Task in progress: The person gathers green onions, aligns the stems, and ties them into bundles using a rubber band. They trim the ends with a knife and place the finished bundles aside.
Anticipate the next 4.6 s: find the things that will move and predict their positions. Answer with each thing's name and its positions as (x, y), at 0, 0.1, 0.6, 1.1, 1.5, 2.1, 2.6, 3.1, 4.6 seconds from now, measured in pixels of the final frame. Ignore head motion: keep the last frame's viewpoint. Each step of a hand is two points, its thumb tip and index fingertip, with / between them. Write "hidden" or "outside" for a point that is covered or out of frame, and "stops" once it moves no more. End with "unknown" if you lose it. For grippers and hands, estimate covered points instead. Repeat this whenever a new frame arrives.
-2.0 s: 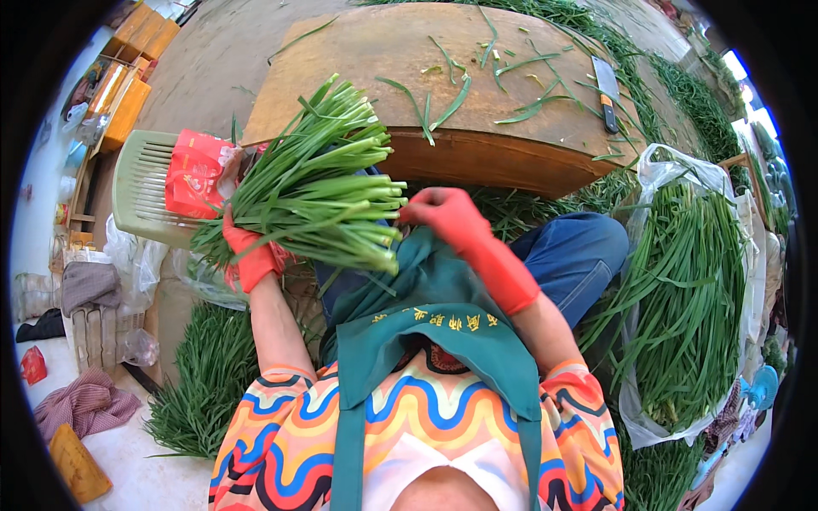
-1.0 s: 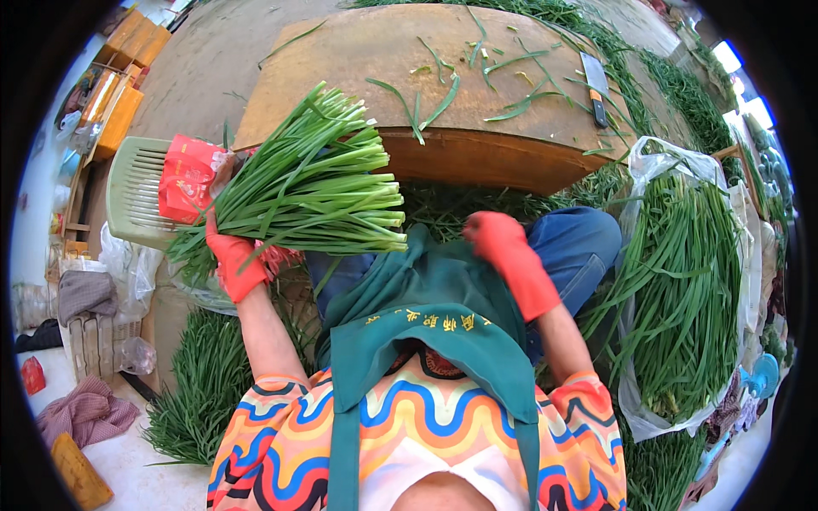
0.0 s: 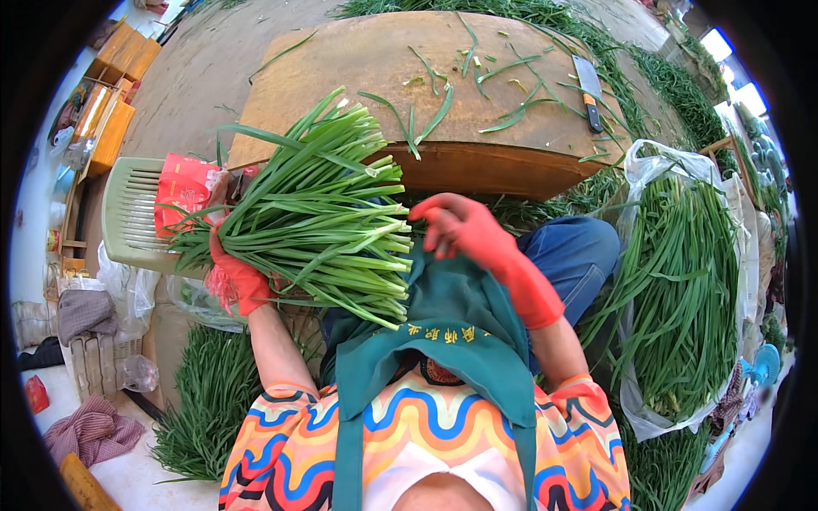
bunch of green onions: (307, 215) (305, 215) (313, 212) (312, 218) (303, 224) (300, 226) (299, 225) (295, 228) (288, 228)
left hand: (211, 236)/(227, 218) (212, 230)/(229, 215) (214, 219)/(229, 207) (209, 229)/(221, 217) (204, 234)/(214, 230) (204, 249)/(216, 227) (214, 238)/(224, 221) (213, 240)/(229, 222) (200, 244)/(218, 223)
right hand: (426, 216)/(421, 219) (391, 239)/(396, 244) (396, 183)/(403, 173) (394, 186)/(399, 201) (441, 190)/(448, 191) (428, 213)/(428, 202) (396, 184)/(390, 182) (383, 205)/(377, 186) (462, 208)/(467, 185)

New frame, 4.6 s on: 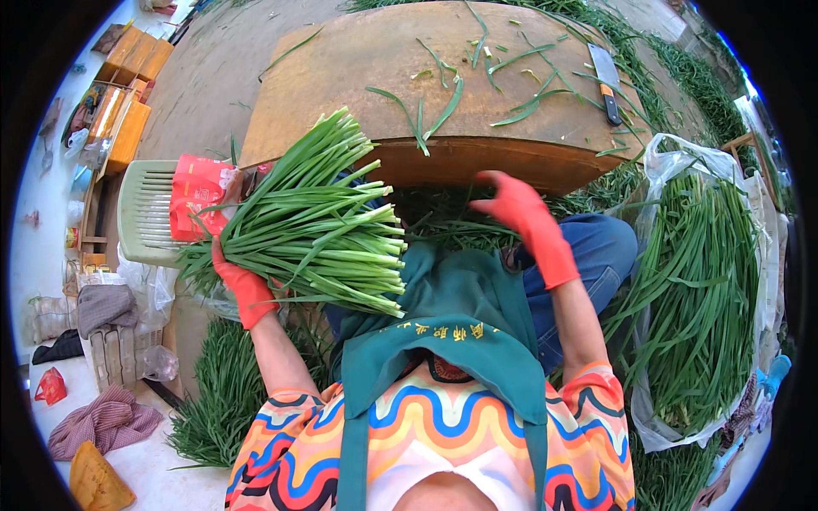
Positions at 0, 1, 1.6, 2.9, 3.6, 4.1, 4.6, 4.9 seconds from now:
bunch of green onions: (302, 224) (315, 214) (318, 214) (315, 215) (311, 228) stops
left hand: (215, 241)/(232, 220) (225, 227)/(240, 218) (222, 218)/(241, 205) (218, 211)/(230, 208) (207, 230)/(221, 225) (209, 229)/(217, 228) (209, 241)/(217, 239) (206, 238)/(216, 237)
right hand: (477, 205)/(483, 180) (425, 174)/(429, 163) (387, 183)/(388, 166) (388, 234)/(396, 227) (427, 188)/(431, 191) (404, 156)/(401, 158) (476, 150)/(468, 161) (403, 196)/(409, 198)

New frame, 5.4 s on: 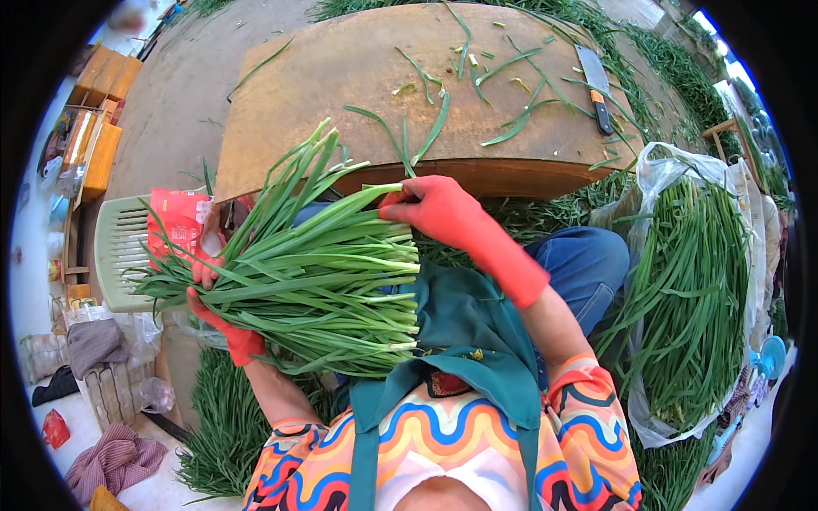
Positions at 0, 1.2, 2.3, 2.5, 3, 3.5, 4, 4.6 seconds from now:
bunch of green onions: (297, 273) (291, 275) (290, 289) (297, 286) (289, 278) (289, 285) stops
right hand: (392, 211)/(386, 202) (408, 239)/(410, 243) (397, 187)/(396, 188) (409, 211)/(412, 215) (386, 205)/(389, 214) (396, 216)/(386, 203) (368, 174)/(370, 181) (372, 209)/(372, 220)

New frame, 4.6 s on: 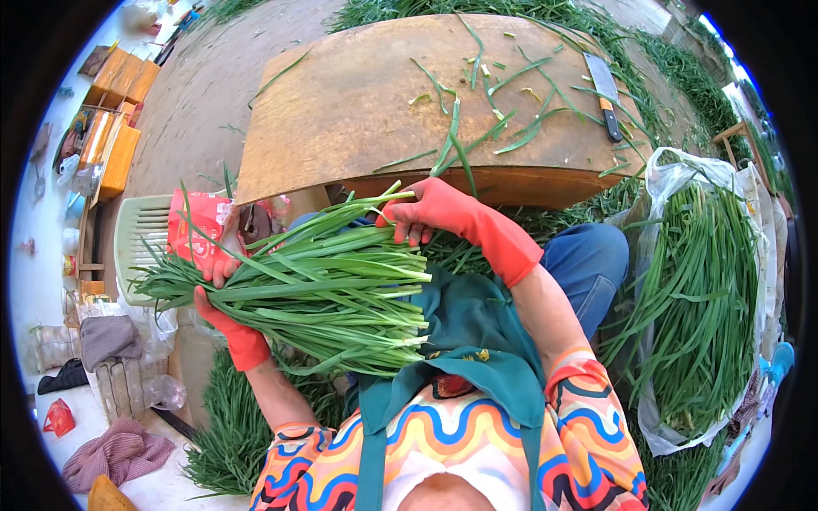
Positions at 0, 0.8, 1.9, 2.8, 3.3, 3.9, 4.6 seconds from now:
bunch of green onions: (304, 287) (288, 280) (291, 279) stops
left hand: (196, 292)/(207, 281) (193, 280)/(211, 268) (210, 282)/(227, 267) (199, 279)/(213, 266) (199, 281)/(212, 267) (198, 285)/(208, 274) (201, 289)/(212, 279)
right hand: (389, 214)/(389, 225) (416, 139)/(409, 120) (393, 220)/(382, 211) (375, 225)/(377, 222) (434, 196)/(434, 205) (416, 214)/(422, 211) (391, 201)/(392, 202)

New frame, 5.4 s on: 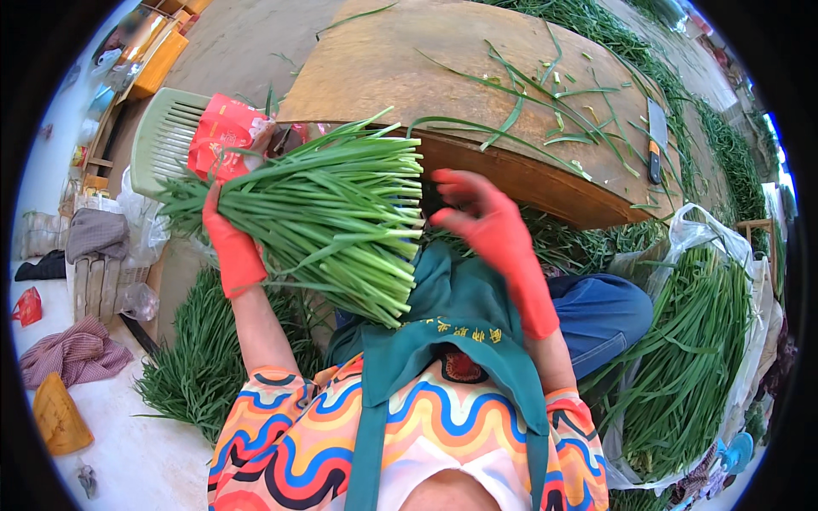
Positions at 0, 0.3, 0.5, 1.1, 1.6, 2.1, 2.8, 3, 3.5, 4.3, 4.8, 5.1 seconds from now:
bunch of green onions: (313, 211) (322, 173) (328, 170) (328, 152) (332, 150) (333, 155) (332, 173) (330, 174) (331, 180) (328, 184) (333, 190) (322, 200)
left hand: (215, 186)/(231, 176) (226, 140)/(249, 133) (233, 138)/(253, 129) (244, 168)/(261, 153) (259, 177)/(271, 165) (264, 190)/(278, 177) (266, 181)/(283, 165) (261, 180)/(278, 165) (241, 179)/(258, 162) (224, 179)/(243, 162) (227, 188)/(251, 165) (217, 197)/(231, 192)
right hand: (440, 213)/(444, 172) (425, 163)/(424, 166) (447, 168)/(442, 178) (475, 172)/(464, 177) (470, 175)/(478, 148) (467, 215)/(466, 217) (483, 222)/(494, 195) (386, 220)/(384, 207) (422, 244)/(419, 237) (426, 243)/(426, 244) (439, 224)/(434, 222) (497, 209)/(486, 212)

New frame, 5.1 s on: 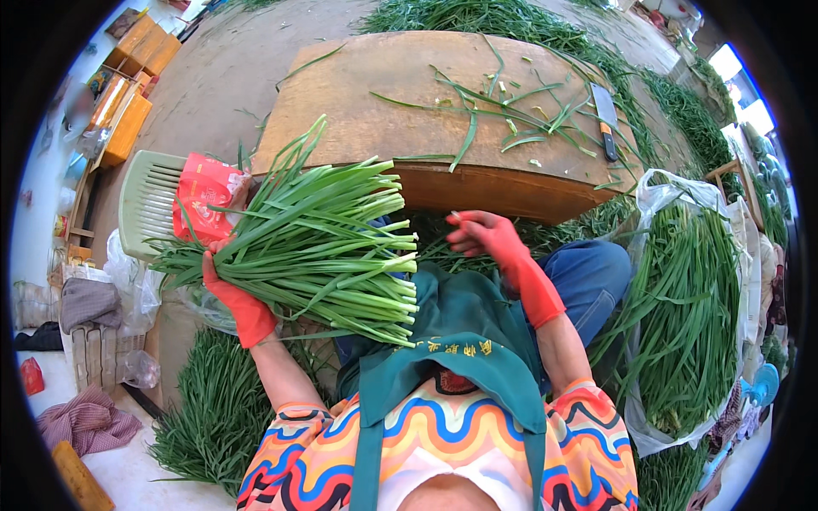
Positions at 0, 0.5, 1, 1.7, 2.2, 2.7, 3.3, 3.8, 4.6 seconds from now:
bunch of green onions: (304, 245) (291, 262) (301, 314) (403, 149) (418, 153) (437, 127) (415, 129) (450, 118) (455, 111)
left hand: (207, 255)/(219, 249) (182, 284)/(187, 276) (192, 358)/(191, 333) (318, 81)/(341, 71) (418, 69)/(420, 81) (412, 87)/(413, 71) (390, 180)/(402, 182) (434, 172)/(440, 175) (469, 151)/(483, 140)
right hand: (467, 221)/(457, 227) (459, 137)/(450, 139) (398, 250)/(400, 255) (490, 168)/(443, 185) (486, 192)/(472, 203) (501, 168)/(501, 163) (449, 173)/(471, 157) (475, 176)/(473, 180) (482, 158)/(486, 168)

